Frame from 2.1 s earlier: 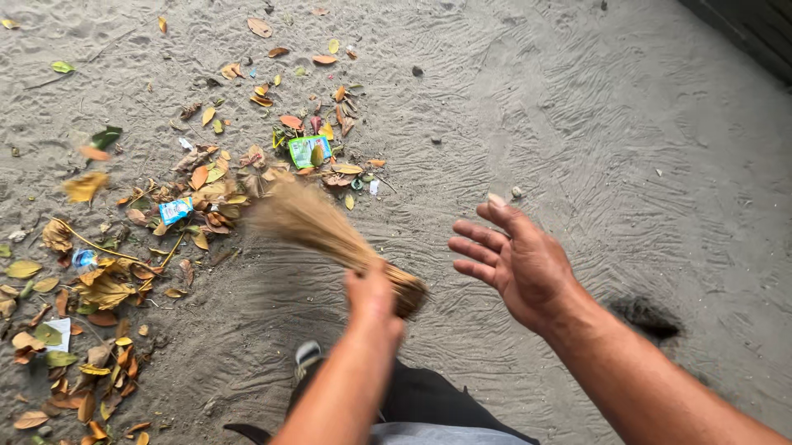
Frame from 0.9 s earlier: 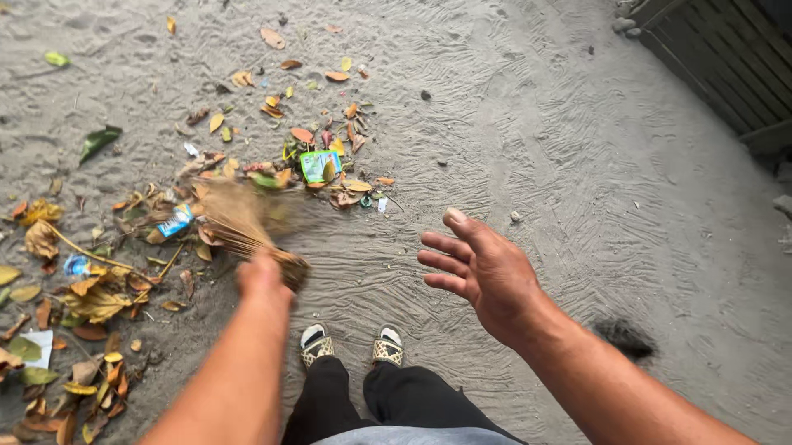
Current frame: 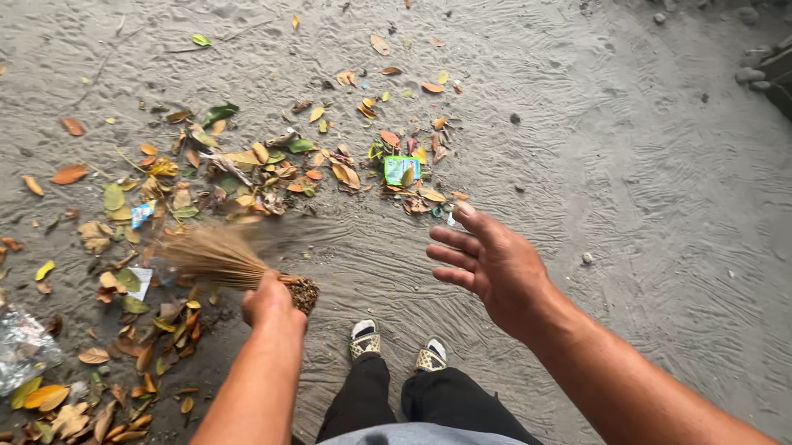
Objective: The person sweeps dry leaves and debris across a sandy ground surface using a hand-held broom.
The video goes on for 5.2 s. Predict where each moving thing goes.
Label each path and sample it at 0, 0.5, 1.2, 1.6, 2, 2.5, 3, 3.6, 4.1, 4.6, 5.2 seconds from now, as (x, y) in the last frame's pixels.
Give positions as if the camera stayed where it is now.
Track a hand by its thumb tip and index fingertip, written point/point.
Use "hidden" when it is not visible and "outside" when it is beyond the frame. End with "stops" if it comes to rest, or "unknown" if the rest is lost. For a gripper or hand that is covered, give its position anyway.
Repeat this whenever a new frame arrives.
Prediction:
straw hand broom: (235, 266) (353, 246) (314, 294) (362, 264) (338, 226) (457, 257) (404, 219) (406, 209) (501, 229) (520, 201) (503, 185)
pile of dry leaves: (173, 222) (195, 240) (195, 240) (195, 240) (229, 211) (258, 187) (292, 169) (286, 166) (375, 153) (423, 136) (406, 142)
green snack packet: (401, 171) (401, 171) (401, 171) (401, 171) (401, 171) (401, 171) (400, 160) (403, 158) (403, 158) (403, 122) (444, 115)
left hand: (279, 269)/(281, 274) (351, 261)/(359, 264) (329, 293)/(340, 293) (403, 293)/(371, 296) (358, 238)/(360, 240) (458, 273)/(463, 277) (462, 260)/(420, 256) (452, 241)/(410, 238) (497, 232)/(500, 239) (549, 232)/(512, 227) (542, 231)/(501, 222)
right hand: (468, 211)/(454, 216) (496, 225)/(479, 226) (475, 231)/(461, 229) (511, 244)/(492, 243) (571, 236)/(549, 239) (584, 248)/(555, 249) (597, 268)/(571, 271) (612, 236)/(582, 246) (687, 200)/(646, 215) (716, 187)/(671, 201) (713, 188)/(668, 202)

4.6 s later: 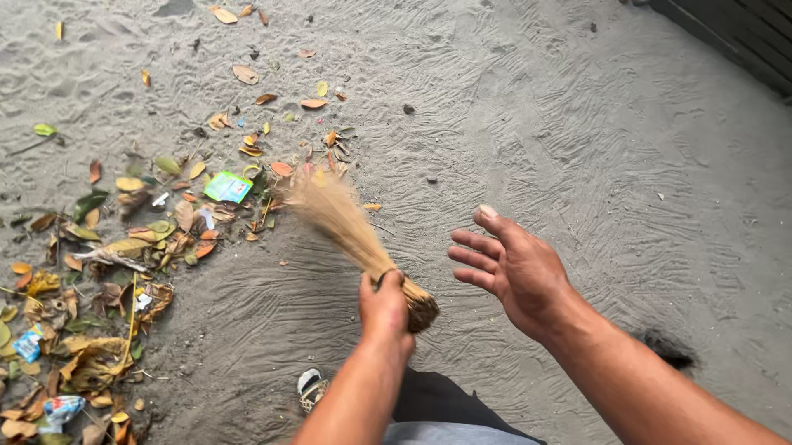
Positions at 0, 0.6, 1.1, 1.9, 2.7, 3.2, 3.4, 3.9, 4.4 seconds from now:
straw hand broom: (359, 245) (336, 233) (236, 234) (184, 295) (180, 273) (254, 278) (291, 279) (166, 280) (163, 339)
pile of dry leaves: (111, 278) (124, 273) (111, 284) outside outside outside outside outside outside
green snack packet: (228, 187) (232, 186) (209, 189) (170, 191) stops
left hand: (393, 273)/(366, 271) (387, 273)/(352, 270) (271, 241)/(272, 242) (243, 289)/(247, 291) (237, 311)/(207, 307) (304, 315)/(280, 312) (324, 337)/(302, 320) (242, 301)/(224, 306) (197, 331)/(211, 333)
right hand: (491, 213)/(479, 221) (495, 210)/(481, 220) (486, 211)/(477, 220) (302, 215)/(317, 223) (279, 242)/(298, 243) (330, 234)/(353, 236) (341, 243)/(361, 247) (316, 236)/(337, 237) (245, 235)/(281, 232)

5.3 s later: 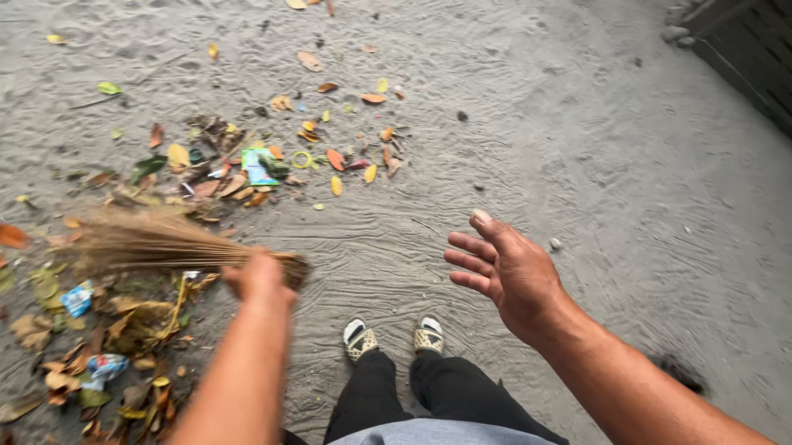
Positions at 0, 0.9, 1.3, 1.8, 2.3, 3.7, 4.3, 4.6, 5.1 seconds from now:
straw hand broom: (186, 251) (328, 203) (185, 195) (413, 174) (340, 121) (420, 101) (380, 97) (469, 100) (439, 85)
pile of dry leaves: (142, 266) (149, 234) (155, 219) (202, 153) (245, 109) (281, 99) (268, 106) (277, 104) (277, 104)
green snack packet: (259, 166) (259, 166) (212, 159) (195, 172) stops
left hand: (272, 245)/(271, 250) (334, 216)/(332, 220) (248, 201)/(236, 208) (393, 182)/(408, 189) (393, 143)/(366, 152) (450, 116)/(436, 127) (424, 108)/(406, 120) (459, 101)/(467, 109) (464, 120)/(450, 123)
right hand: (486, 218)/(476, 224) (467, 173)/(458, 182) (512, 128)/(498, 142) (484, 75)/(470, 96) (544, 62)/(526, 91) (575, 41)/(553, 70) (580, 43)/(557, 72) (590, 37)/(566, 63) (601, 50)/(578, 76)

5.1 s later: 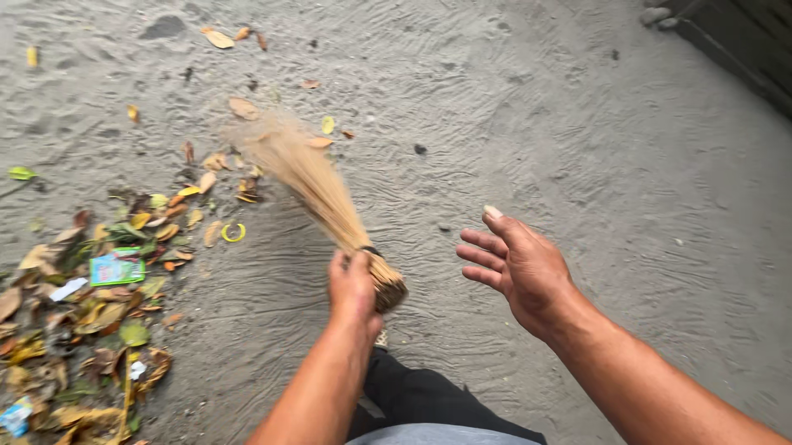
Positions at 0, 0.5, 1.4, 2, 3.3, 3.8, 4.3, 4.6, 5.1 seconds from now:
straw hand broom: (332, 210) (324, 230) (333, 245) (199, 269) outside (104, 345) (295, 204) (355, 198) (232, 208)
pile of dry leaves: (93, 309) (93, 309) (93, 309) (30, 363) (19, 388) (42, 378) (18, 340) stops
yellow plastic ring: (234, 231) (234, 231) (234, 231) hidden outside outside stops
left hand: (364, 254)/(354, 249) (371, 275)/(347, 270) (351, 277)/(343, 271) (236, 287)/(236, 290) (117, 363)/(89, 375) (150, 334)/(170, 333) (278, 272)/(297, 262) (156, 194)/(191, 194) outside/(20, 130)
right hand: (495, 214)/(483, 218) (486, 215)/(478, 217) (448, 221)/(446, 221) (383, 215)/(394, 216) (319, 244)/(341, 240) (329, 246)/(347, 238) (293, 264)/(291, 279) (341, 235)/(341, 242) (267, 277)/(268, 285)

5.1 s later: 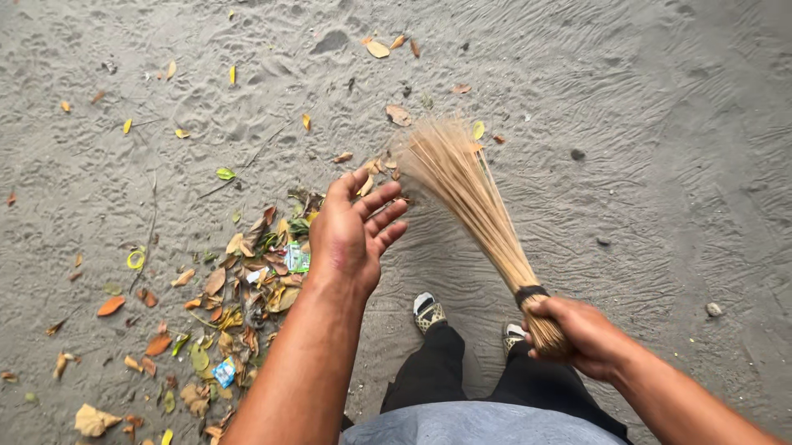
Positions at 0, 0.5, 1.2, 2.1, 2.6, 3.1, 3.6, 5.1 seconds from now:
straw hand broom: (489, 235) (451, 226) (488, 204) (559, 124) (575, 115) (540, 149) (539, 123) (358, 262)
pile of dry leaves: (247, 297) (241, 298) (270, 292) (270, 292) (270, 292) (270, 292) (270, 292) (218, 363)
left hand: (352, 176)/(369, 173) (336, 152)/(360, 150) (343, 126)/(376, 117) (454, 31)/(477, 34) (476, 24)/(497, 24) (452, 28)/(474, 25) (387, 68)/(411, 61) (168, 249)/(200, 222)
right hand: (533, 307)/(525, 313) (492, 281)/(493, 287) (528, 249)/(527, 247) (623, 166)/(612, 156) (635, 151)/(630, 137) (567, 179)/(562, 179) (556, 169)/(560, 151) (395, 277)/(402, 284)

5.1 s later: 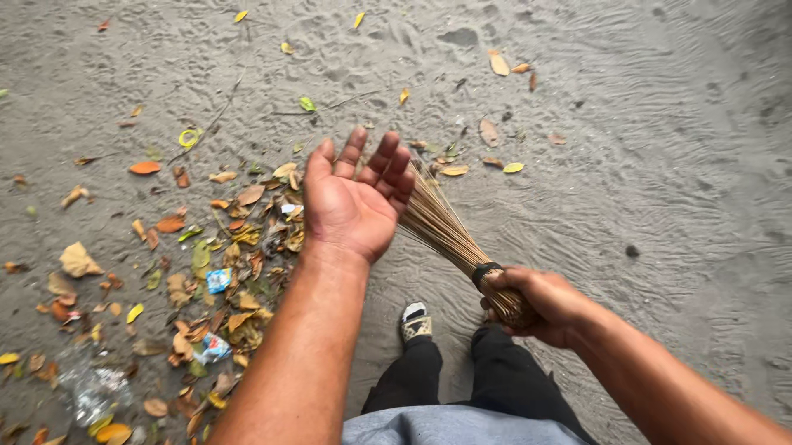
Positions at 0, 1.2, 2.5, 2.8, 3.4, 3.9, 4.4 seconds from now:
straw hand broom: (455, 245) (528, 216) (510, 162) (478, 191) (454, 222) (466, 197) (455, 211)
pile of dry leaves: (241, 266) (256, 249) (256, 249) (256, 249) (260, 237) (294, 211) (294, 211)
left hand: (328, 144)/(364, 135) (341, 132)/(376, 121) (406, 78)/(433, 75) (385, 101)/(415, 94) (360, 125)/(392, 116) (375, 118)/(405, 110) (348, 134)/(380, 124)
right hand: (488, 275)/(484, 284) (529, 238)/(526, 242) (521, 212)/(523, 202) (504, 218)/(502, 220) (483, 243)/(472, 237) (494, 224)/(489, 223) (466, 230)/(467, 233)

